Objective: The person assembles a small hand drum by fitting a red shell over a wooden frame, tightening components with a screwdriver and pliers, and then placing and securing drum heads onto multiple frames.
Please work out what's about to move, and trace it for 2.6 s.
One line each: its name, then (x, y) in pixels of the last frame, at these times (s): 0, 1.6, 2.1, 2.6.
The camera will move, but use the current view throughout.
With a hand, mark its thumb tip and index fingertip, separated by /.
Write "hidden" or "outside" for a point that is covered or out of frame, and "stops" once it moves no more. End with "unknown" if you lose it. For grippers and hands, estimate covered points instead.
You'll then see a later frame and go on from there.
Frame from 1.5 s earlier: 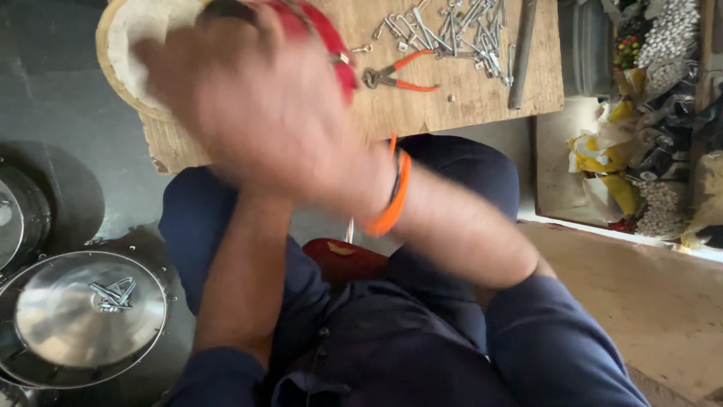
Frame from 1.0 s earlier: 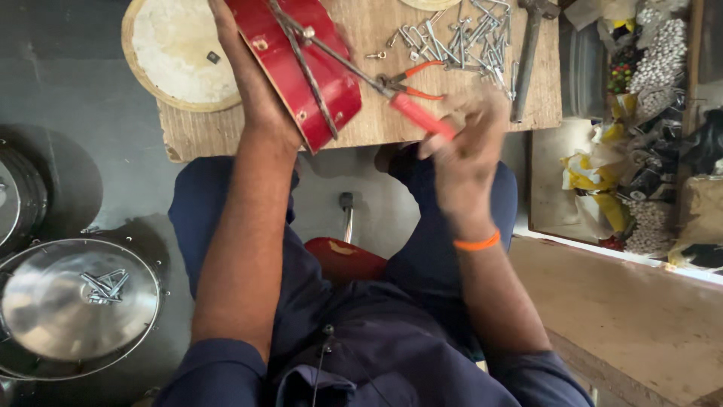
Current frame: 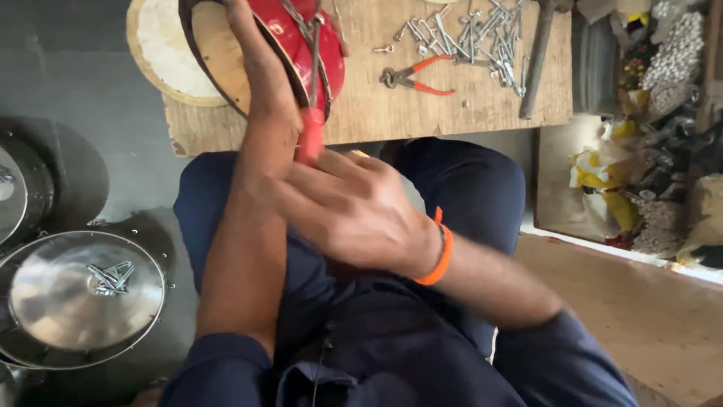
red wooden drum shell: (271, 51) (289, 60) (355, 85) (283, 42)
red-handled screwdriver: (313, 107) (375, 103) (420, 51) (323, 68)
metal wire clamp ring: (316, 57) (325, 61) (376, 86) (323, 39)
left hand: (230, 7)/(314, 17) outside/(318, 4) (331, 42)/(402, 71) (284, 54)/(341, 35)
right hand: (315, 196)/(291, 176) (396, 162)/(392, 143) outside (261, 101)/(238, 73)

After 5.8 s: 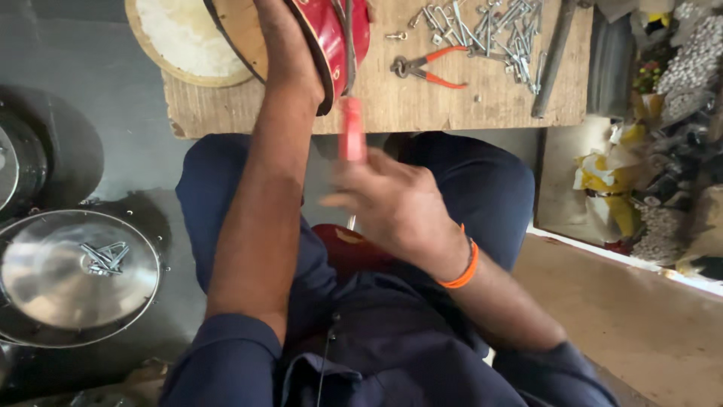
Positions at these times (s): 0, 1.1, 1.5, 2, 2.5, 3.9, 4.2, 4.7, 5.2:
red wooden drum shell: (299, 34) (306, 14) (319, 39) (356, 58) (282, 37) (292, 30) (292, 35) (346, 51) (296, 20)
red-handled screwdriver: (351, 96) (381, 41) (412, 79) hidden hidden (328, 55) (387, 77) (443, 34) hidden
metal wire clamp ring: (348, 40) (380, 18) (352, 38) (386, 60) (362, 4) (352, 31) (340, 33) (377, 51) outside
left hand: outside outside/(375, 4) outside (334, 10)/(404, 29) outside outside outside outside/(382, 2) (340, 6)/outside
right hand: (350, 189)/(356, 172) (310, 138)/(319, 100) (445, 133)/(436, 126) unknown

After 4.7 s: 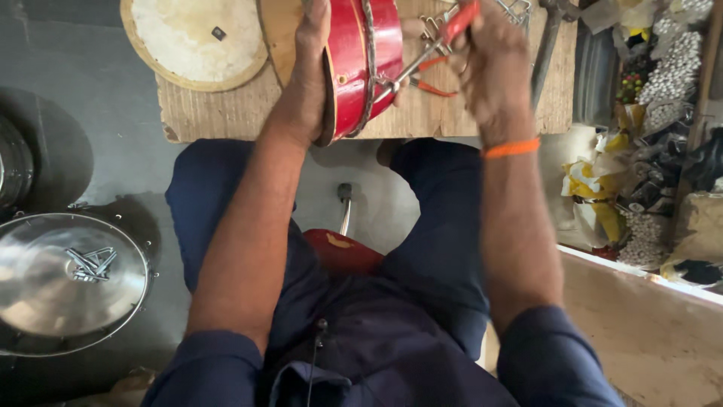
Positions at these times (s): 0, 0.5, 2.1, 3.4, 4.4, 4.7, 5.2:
red wooden drum shell: (341, 62) (292, 32) (263, 54) (265, 54) (254, 64) (282, 60) (319, 68)
red-handled screwdriver: (435, 45) hidden (331, 86) (314, 75) (345, 94) (352, 99) (416, 36)
metal wire clamp ring: (371, 62) (350, 10) (335, 36) (330, 45) (325, 56) (324, 59) (346, 67)
left hand: outside/(376, 15) (335, 18)/(326, 4) outside (257, 3)/(320, 15) (292, 8)/(348, 27) (207, 0)/outside (283, 11)/(352, 11)
right hand: (480, 9)/(463, 2) (245, 55)/(260, 24) (327, 169)/(332, 150) (291, 161)/(293, 133) unknown

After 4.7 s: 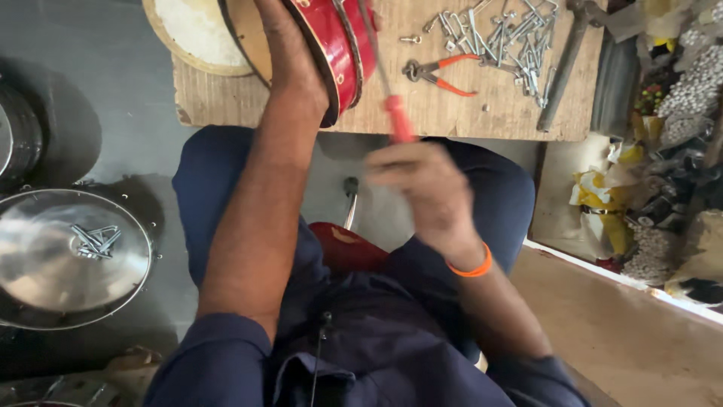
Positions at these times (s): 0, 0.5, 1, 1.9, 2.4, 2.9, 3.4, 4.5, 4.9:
red wooden drum shell: (311, 45) (352, 56) (284, 41) (353, 57) (309, 46) (367, 60) (290, 48) (299, 55) (330, 51)
red-handled screwdriver: (387, 90) (447, 31) hidden hidden (362, 98) (456, 55) (352, 4) (375, 82) (379, 99)
metal wire clamp ring: (354, 47) (382, 58) (393, 59) (411, 61) (357, 45) (394, 61) hidden (383, 43) (357, 51)
left hand: outside outside outside/(379, 8) (383, 9)/(414, 43) outside (346, 10)/(406, 11) outside/(369, 8) outside/(368, 46) outside
right hand: (416, 183)/(376, 172) outside (338, 62)/(348, 33) unknown

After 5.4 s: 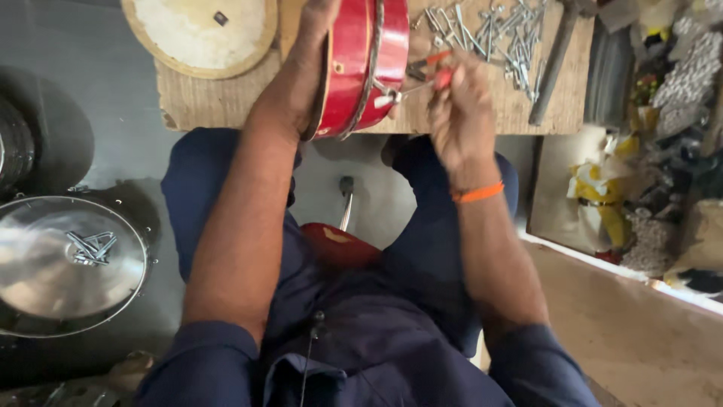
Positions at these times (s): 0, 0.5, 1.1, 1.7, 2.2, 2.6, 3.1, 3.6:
red wooden drum shell: (350, 59) (263, 54) (283, 46) (341, 51) (312, 37) (314, 34) (329, 48) (347, 51)
red-handled screwdriver: (432, 83) (520, 36) (439, 40) (473, 30) stops
metal wire clamp ring: (374, 62) (327, 62) (305, 48) (396, 63) (484, 33) (468, 40) (475, 49) (475, 49)
left hand: outside/(379, 17) outside/(325, 14) outside outside outside outside outside (255, 6)/(281, 4)
right hand: (458, 70)/(461, 49) (550, 18)/(548, 25) (448, 63)/(455, 47) (374, 81)/(389, 29) (551, 23)/(546, 6) (529, 34)/(523, 30) (400, 83)/(424, 18) (395, 104)/(417, 19)

